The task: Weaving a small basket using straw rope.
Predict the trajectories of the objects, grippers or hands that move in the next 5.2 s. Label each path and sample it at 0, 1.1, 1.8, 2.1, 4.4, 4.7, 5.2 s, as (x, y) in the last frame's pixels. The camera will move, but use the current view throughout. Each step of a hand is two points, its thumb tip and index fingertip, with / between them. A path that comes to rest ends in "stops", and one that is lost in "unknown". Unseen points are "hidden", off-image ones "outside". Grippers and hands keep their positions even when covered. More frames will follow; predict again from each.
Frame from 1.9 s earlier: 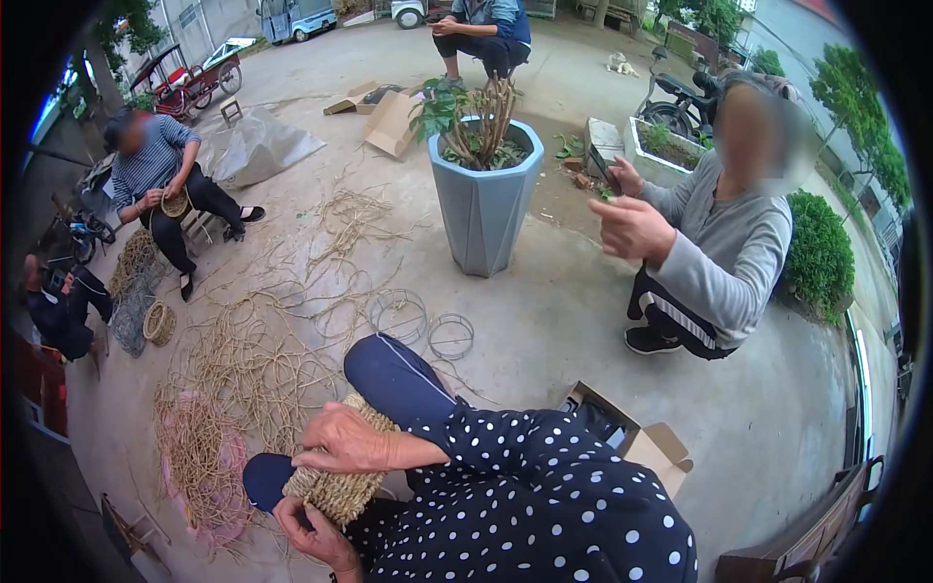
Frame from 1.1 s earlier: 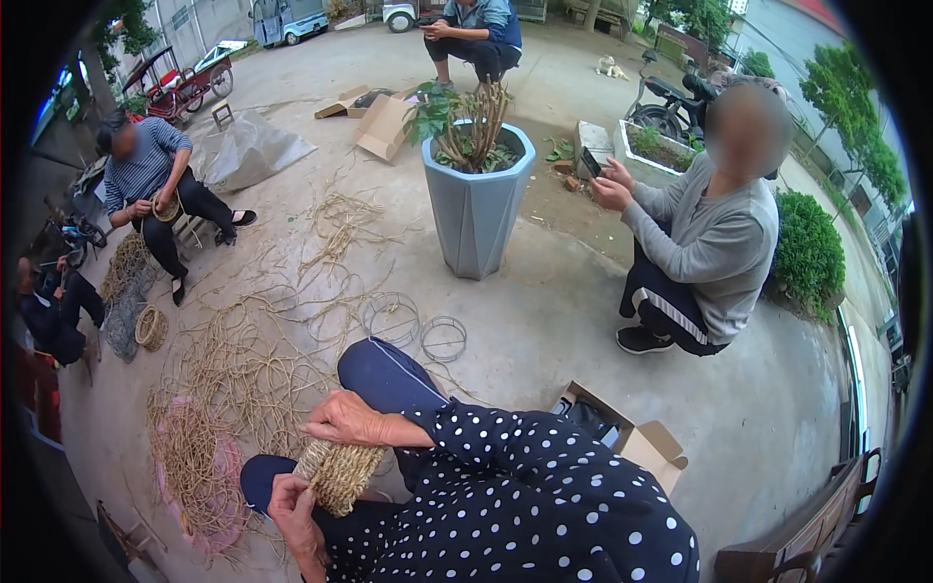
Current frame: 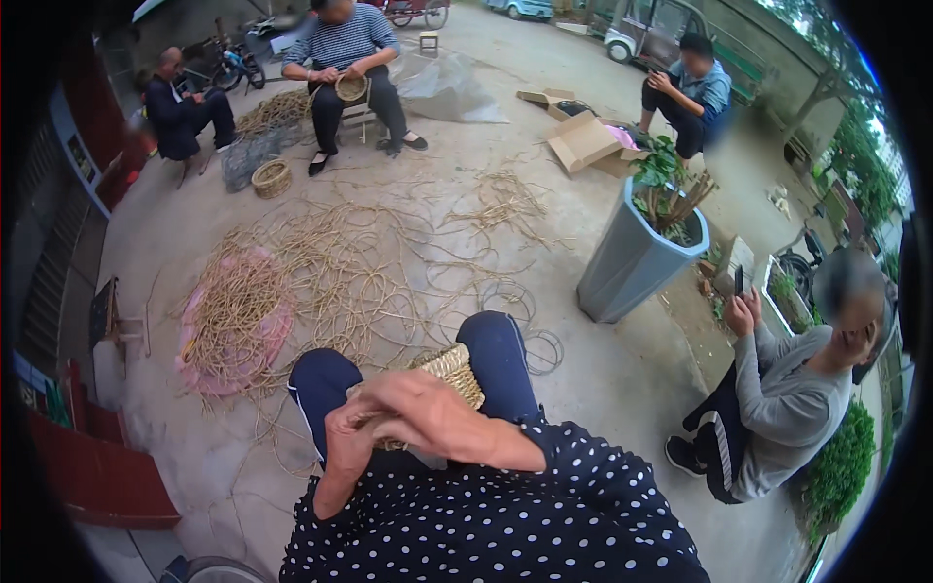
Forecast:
small woven straw basket: (445, 382) (416, 391) (444, 403) (441, 400) (440, 399) stops
working strand of straw rope: hidden (399, 494) (372, 477) (375, 482) (398, 484) (388, 471) (381, 471)
left hand: (387, 420)/(386, 410) (422, 437)/(421, 431) (416, 455)/(419, 447) (422, 450)/(426, 439) (424, 428)/(428, 424) (411, 420)/(417, 414) (400, 422)/(409, 416)
right hand: (386, 432)/(371, 402) (458, 431)/(455, 393) (470, 441)/(492, 410) (474, 431)/(490, 403) unknown

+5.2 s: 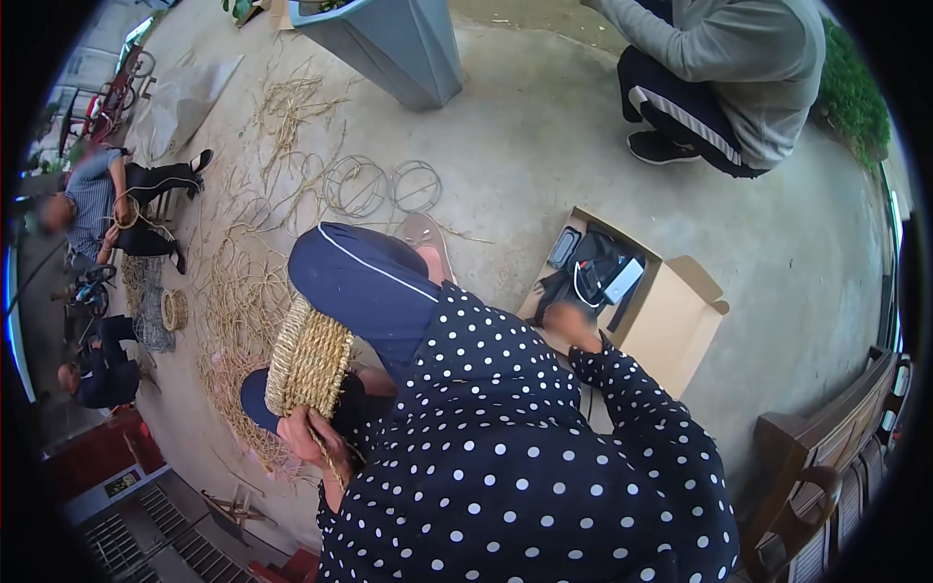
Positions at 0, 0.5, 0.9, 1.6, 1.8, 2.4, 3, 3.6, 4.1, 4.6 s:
small woven straw basket: (309, 360) (310, 357) (312, 366) (280, 410) (271, 428) (291, 390) (295, 394) (309, 387) stops
working strand of straw rope: (329, 461) (335, 448) (354, 446) (357, 459) (310, 449) (397, 472) (400, 457) (514, 360) (383, 455) (388, 450)
left hand: (309, 413)/(305, 405) (314, 404)/(310, 401) (330, 396)/(322, 397) (329, 407)/(311, 408) (346, 484)/(326, 485) (339, 407)/(308, 397) (342, 416)/(316, 409) (289, 382)/(290, 356) (290, 385)/(295, 353) (294, 384)/(299, 351)
right hand: (543, 317)/(544, 314) (519, 255)/(514, 252) (333, 439)/outside (261, 406)/(263, 397) (278, 415)/(316, 424) unknown

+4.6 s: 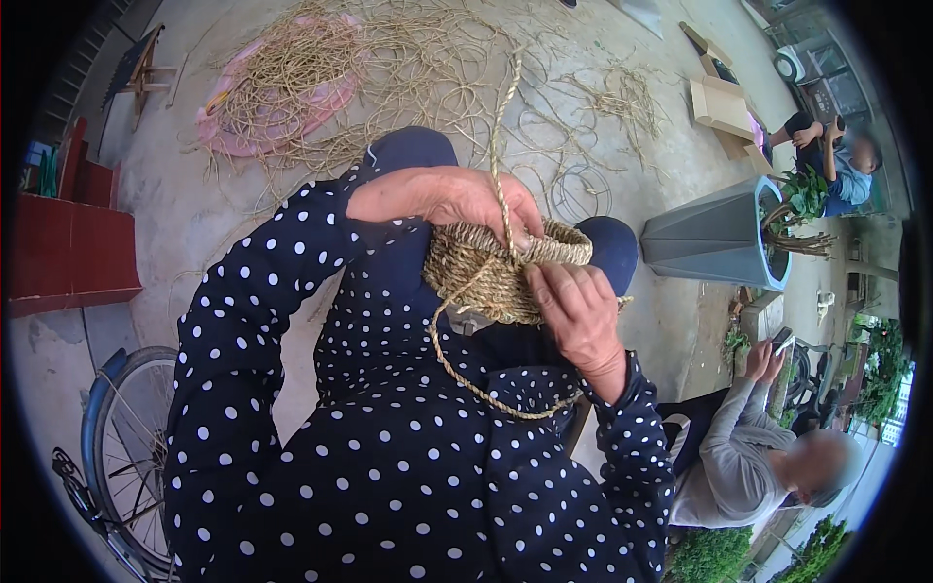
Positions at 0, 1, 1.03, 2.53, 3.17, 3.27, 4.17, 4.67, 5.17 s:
working strand of straw rope: (488, 399) (453, 381) (454, 382) (436, 363) (442, 370) (448, 374) (459, 387) (468, 386) (471, 383)
left hand: (516, 255)/(535, 243) (525, 243)/(528, 257) (523, 246)/(526, 259) (488, 271)/(493, 272) (502, 72)/(511, 76) (523, 66)/(531, 72) (533, 256)/(534, 259) (500, 271)/(514, 273) (518, 271)/(540, 264)
right hand: (545, 301)/(536, 266) (518, 284)/(524, 246) (515, 289)/(520, 251) (510, 319)/(528, 294) (535, 341)/(533, 319) (552, 321)/(553, 303) (530, 330)/(533, 295) (528, 331)/(531, 299) (534, 325)/(540, 297)

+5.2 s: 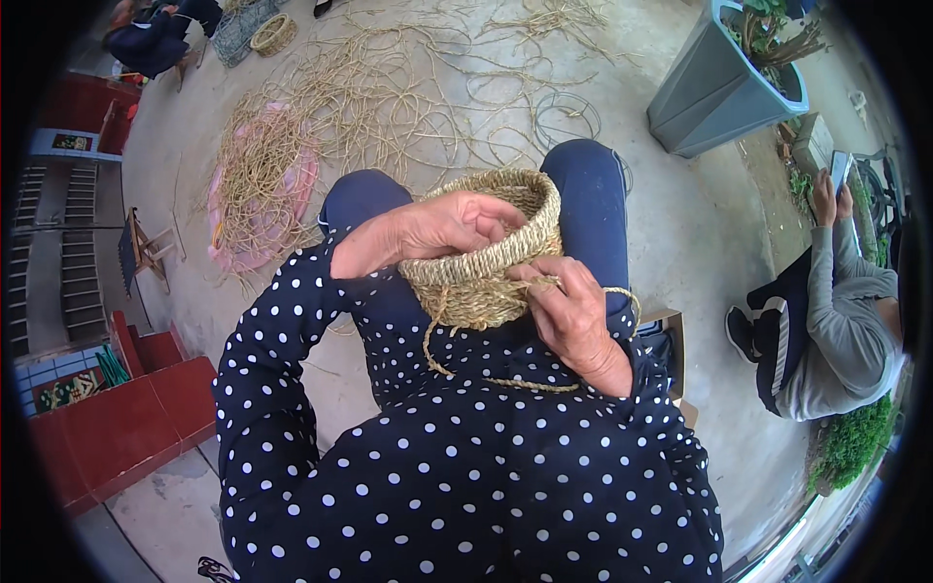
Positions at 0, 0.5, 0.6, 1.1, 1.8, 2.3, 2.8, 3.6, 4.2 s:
working strand of straw rope: (488, 382) (510, 384) (505, 384) (508, 383) (507, 381) (503, 380) (506, 385) (514, 379) (632, 179)
left hand: (492, 251)/(521, 228) (490, 262)/(523, 240) (488, 265)/(521, 247) (489, 255)/(519, 240) (488, 256)/(517, 243) (493, 256)/(508, 255) (480, 256)/(476, 228) (475, 233)/(472, 215) (476, 224)/(473, 211)
right hand: (534, 295)/(517, 270) (512, 309)/(499, 282) (514, 310)/(501, 283) (518, 304)/(501, 279) (511, 299)/(506, 284) (519, 287)/(525, 272) (523, 277)/(516, 256) (555, 226)/(553, 201) (736, 171)/(732, 177)

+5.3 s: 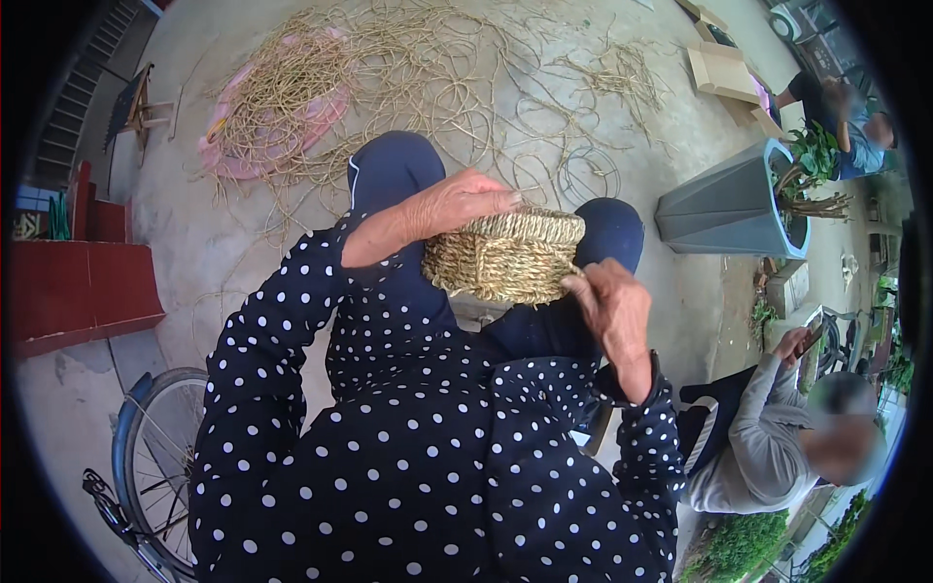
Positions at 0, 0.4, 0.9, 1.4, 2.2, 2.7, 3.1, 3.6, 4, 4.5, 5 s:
working strand of straw rope: (574, 271) (611, 256) (620, 270) (597, 340) (632, 313) (626, 312) (575, 340) (548, 332) (551, 333) (439, 305) (476, 368)
left hand: (518, 202)/(504, 220) (527, 187)/(513, 217) (550, 227)/(534, 223) (499, 225)/(499, 223) (499, 238)/(516, 230) (491, 234)/(516, 234) (479, 234)/(495, 240) (447, 236)/(462, 243) (443, 250)/(462, 254) (487, 170)/(482, 165) (518, 236)/(519, 241)
right hand: (568, 283)/(590, 282) (643, 274)/(651, 267) (677, 284)/(656, 273) (688, 387)/(686, 385) (531, 264)/(531, 241) (513, 288)/(501, 251) (481, 295)/(487, 265) (445, 281)/(461, 249) (438, 280)/(451, 276) (472, 351)/(484, 342) (540, 305)/(540, 277)

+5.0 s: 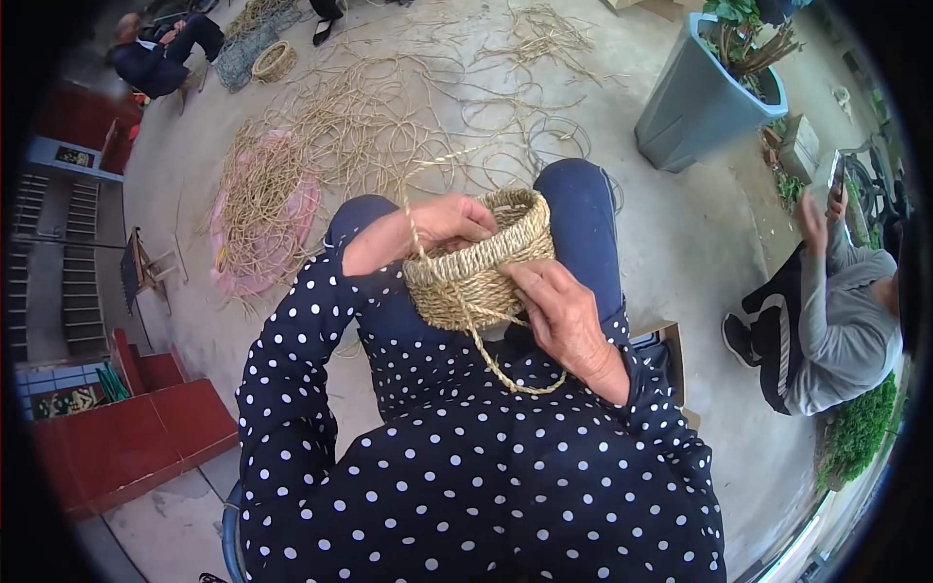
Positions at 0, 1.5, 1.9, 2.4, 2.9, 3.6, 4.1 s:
working strand of straw rope: (499, 372) (518, 401) (612, 215) (645, 246) (517, 259) (514, 261) (549, 245)
left hand: (489, 238)/(495, 241) (449, 239)/(448, 249) (445, 217)/(445, 232) (445, 214)/(443, 228) (447, 209)/(448, 222) (445, 210)/(448, 226) (472, 219)/(465, 225)
right hand: (527, 292)/(510, 268) (631, 214)/(625, 214) (729, 138)/(731, 157) (757, 213)/(759, 208) (540, 267)/(546, 261) (533, 277)/(548, 263) (562, 246)/(584, 250)

